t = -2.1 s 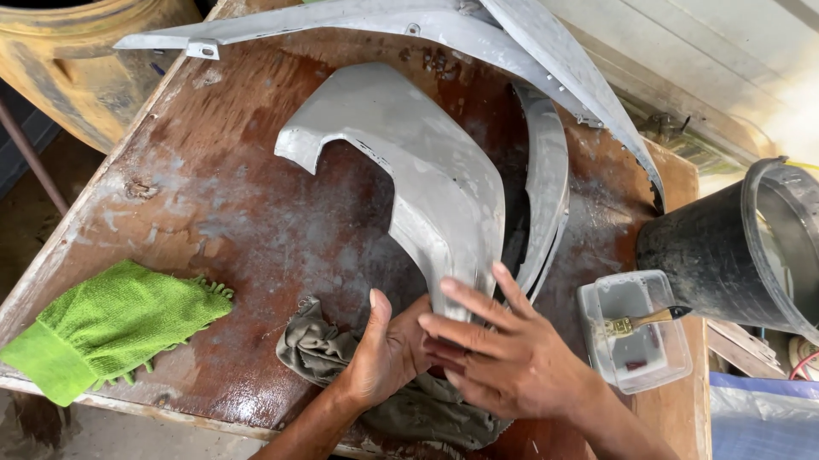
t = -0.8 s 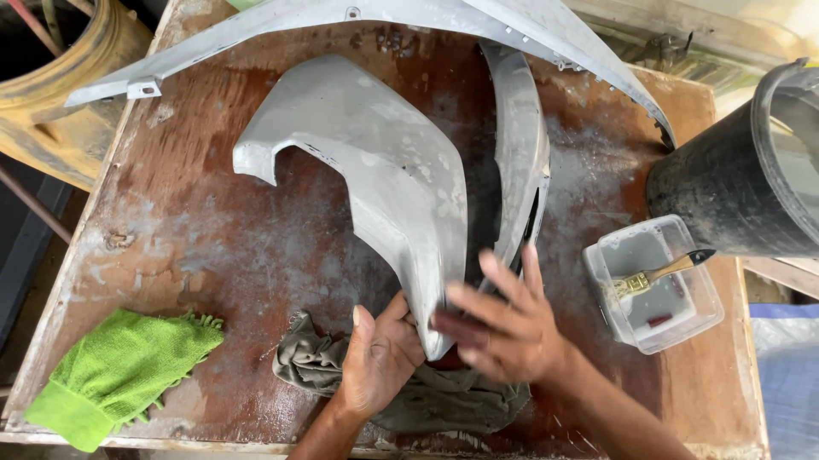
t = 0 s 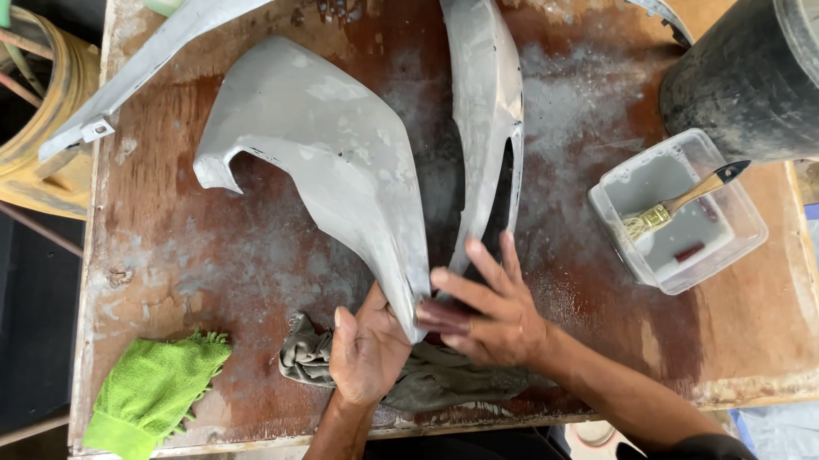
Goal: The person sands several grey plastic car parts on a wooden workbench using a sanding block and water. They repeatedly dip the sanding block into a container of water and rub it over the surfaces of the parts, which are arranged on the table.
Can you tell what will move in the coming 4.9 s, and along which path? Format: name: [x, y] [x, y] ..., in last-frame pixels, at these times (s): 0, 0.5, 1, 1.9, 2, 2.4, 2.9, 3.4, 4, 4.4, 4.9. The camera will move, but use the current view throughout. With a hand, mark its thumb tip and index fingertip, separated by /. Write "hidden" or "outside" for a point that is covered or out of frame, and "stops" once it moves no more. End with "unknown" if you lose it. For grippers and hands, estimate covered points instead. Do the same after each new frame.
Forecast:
grey V-shaped plastic fairing panel: [342, 153] [343, 160] [342, 163] [347, 166] [345, 167] [348, 168] [348, 169] [352, 170] [347, 171] stops
dark red sanding block: [443, 317] [443, 328] [454, 299] [438, 333] [437, 333] [444, 328] [445, 317] [448, 320] [440, 346] [442, 330] [444, 309]
left hand: [339, 312]/[403, 262] [343, 318]/[403, 261] [334, 324]/[397, 264] [338, 326]/[404, 274] [338, 329]/[403, 273] [334, 332]/[406, 280] [339, 334]/[404, 276] [342, 332]/[408, 277] [340, 338]/[409, 283] [343, 338]/[405, 279] [347, 334]/[409, 275]
right hand: [443, 334]/[420, 309] [445, 344]/[422, 317] [451, 313]/[436, 289] [434, 345]/[417, 325] [435, 343]/[417, 322] [444, 343]/[422, 322] [446, 331]/[431, 304] [451, 334]/[434, 308] [438, 357]/[422, 339] [450, 345]/[424, 324] [442, 321]/[420, 300]

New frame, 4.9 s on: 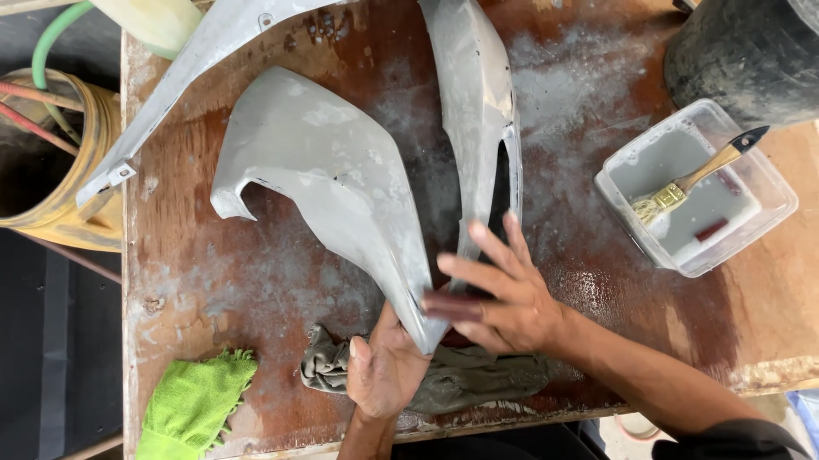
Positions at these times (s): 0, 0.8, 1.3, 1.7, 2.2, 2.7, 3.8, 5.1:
grey V-shaped plastic fairing panel: [340, 176] [334, 176] [327, 176] [315, 176] [319, 171] [318, 175] [324, 182] [332, 171]
dark red sanding block: [452, 307] [456, 329] [461, 344] [461, 342] [460, 351] [444, 344] [436, 302] [485, 285]
left hand: [358, 339]/[416, 275] [352, 342]/[413, 276] [355, 342]/[418, 277] [353, 342]/[412, 272] [356, 337]/[411, 268] [352, 338]/[416, 267] [341, 338]/[427, 273] [335, 342]/[421, 274]
right hand: [451, 319]/[427, 300] [465, 343]/[436, 327] [465, 354]/[439, 339] [461, 355]/[437, 340] [464, 362]/[441, 348] [448, 358]/[430, 346] [432, 311]/[422, 302] [476, 300]/[457, 278]

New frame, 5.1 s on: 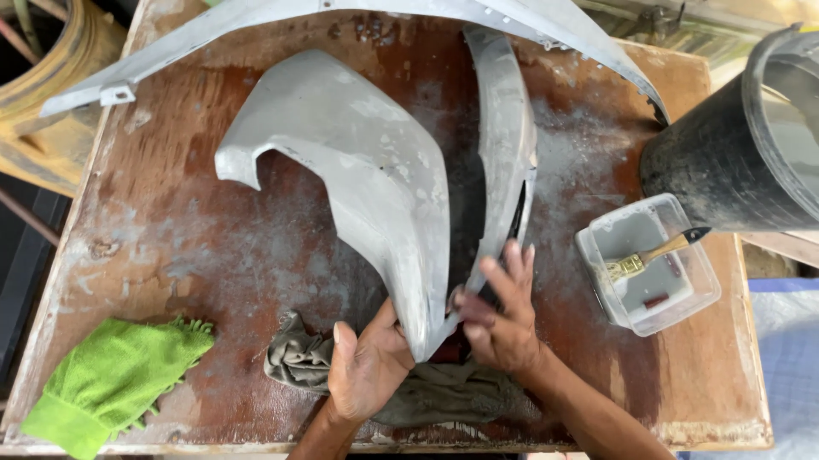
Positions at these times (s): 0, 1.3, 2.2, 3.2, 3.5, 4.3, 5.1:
dark red sanding block: [475, 308] [513, 212] [509, 207] [516, 159] [511, 192] [513, 203] [497, 274]
left hand: [334, 325]/[422, 284] [346, 327]/[431, 283] [427, 344]/[422, 285] [422, 340]/[418, 288] [425, 341]/[419, 287] [425, 341]/[422, 286] [433, 338]/[429, 285]
right hand: [465, 319]/[449, 297] [518, 225]/[492, 217] [514, 220]/[492, 211] [522, 174]/[497, 174] [518, 203]/[493, 207] [520, 217]/[492, 212] [500, 290]/[478, 271]

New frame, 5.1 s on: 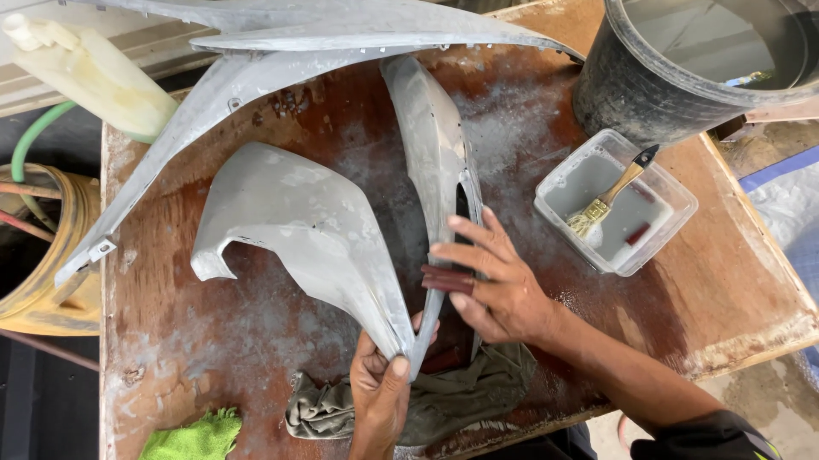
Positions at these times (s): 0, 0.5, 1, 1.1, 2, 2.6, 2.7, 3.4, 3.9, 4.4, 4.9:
dark red sanding block: [448, 279] [443, 307] [441, 317] [446, 290] [448, 257] [426, 174] [424, 171] [446, 321] [440, 366] [430, 328] [483, 291]
left hand: [408, 360]/[398, 309] [409, 365]/[398, 312] [407, 364]/[395, 308] [412, 365]/[400, 309] [409, 366]/[400, 312] [407, 365]/[398, 312] [407, 363]/[398, 311] [407, 366]/[391, 310] [397, 360]/[395, 307] [386, 350]/[398, 308] [396, 358]/[408, 307]
right hand: [455, 293]/[431, 282] [448, 325]/[426, 314] [453, 333]/[425, 317] [451, 302]/[427, 289] [453, 270]/[434, 264] [436, 183]/[416, 184] [435, 185]/[414, 184] [453, 336]/[423, 322] [446, 384]/[418, 364] [433, 343]/[404, 323] [484, 312]/[460, 282]

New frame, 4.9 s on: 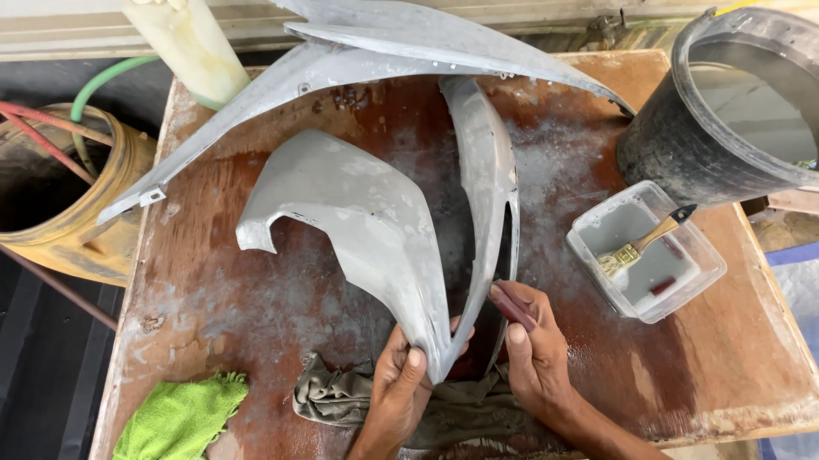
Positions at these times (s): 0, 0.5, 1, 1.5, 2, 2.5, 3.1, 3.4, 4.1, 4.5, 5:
grey V-shaped plastic fairing panel: [374, 217] [354, 232] [349, 271] [369, 259] [377, 251] [396, 256] [425, 272] [424, 243] [417, 236] [423, 232] [421, 250]
dark red sanding block: [512, 307] [483, 296] [483, 279] [480, 232] [487, 218] [490, 223] [506, 179] [483, 148] [484, 146] [491, 143] [543, 151]
left hand: [422, 352]/[437, 309] [432, 372]/[437, 320] [478, 375]/[474, 329] [498, 322]/[508, 287] [501, 360]/[511, 339] [400, 251]/[378, 204] [417, 251]/[395, 218] [409, 211]/[388, 190] [352, 181]/[334, 149] [344, 193]/[338, 162] [333, 191]/[342, 172]
right hand: [511, 325]/[491, 295] [488, 317]/[457, 294] [501, 286]/[463, 287] [489, 241]/[467, 240] [490, 228]/[472, 224] [491, 230]/[494, 260] [513, 181]/[498, 185] [490, 149]/[480, 156] [489, 146]/[481, 156] [498, 141]/[494, 153] [546, 152]/[539, 154]

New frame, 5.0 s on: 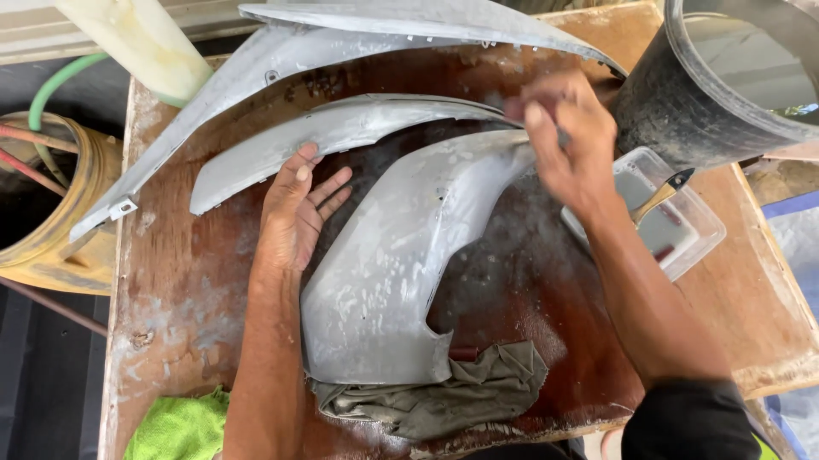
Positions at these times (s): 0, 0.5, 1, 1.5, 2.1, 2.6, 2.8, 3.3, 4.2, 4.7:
grey V-shaped plastic fairing panel: [409, 224] [413, 225] [417, 203] [429, 181] [438, 195] [425, 189] [425, 189] [425, 189] [428, 204] [431, 208]
dark red sanding block: [525, 107] [462, 328] [476, 375] [490, 377] [475, 322] [634, 181] [621, 186] [566, 194] [434, 211] [429, 245]
left hand: [304, 173]/[313, 151] [357, 235]/[370, 240] [357, 214]/[366, 219] [371, 198]/[380, 202] [386, 216]/[380, 189] [601, 244]/[605, 220] [597, 235]/[595, 208] [590, 239]/[587, 212] [358, 212]/[372, 198] [346, 205]/[370, 199]
right hand: [527, 108]/[520, 111] [465, 337]/[470, 346] [484, 394]/[502, 386] [500, 393]/[517, 388] [476, 338]/[490, 339] [624, 194]/[642, 213] [614, 201]/[628, 212] [609, 203]/[629, 214] [433, 233]/[417, 209] [432, 261]/[411, 235]

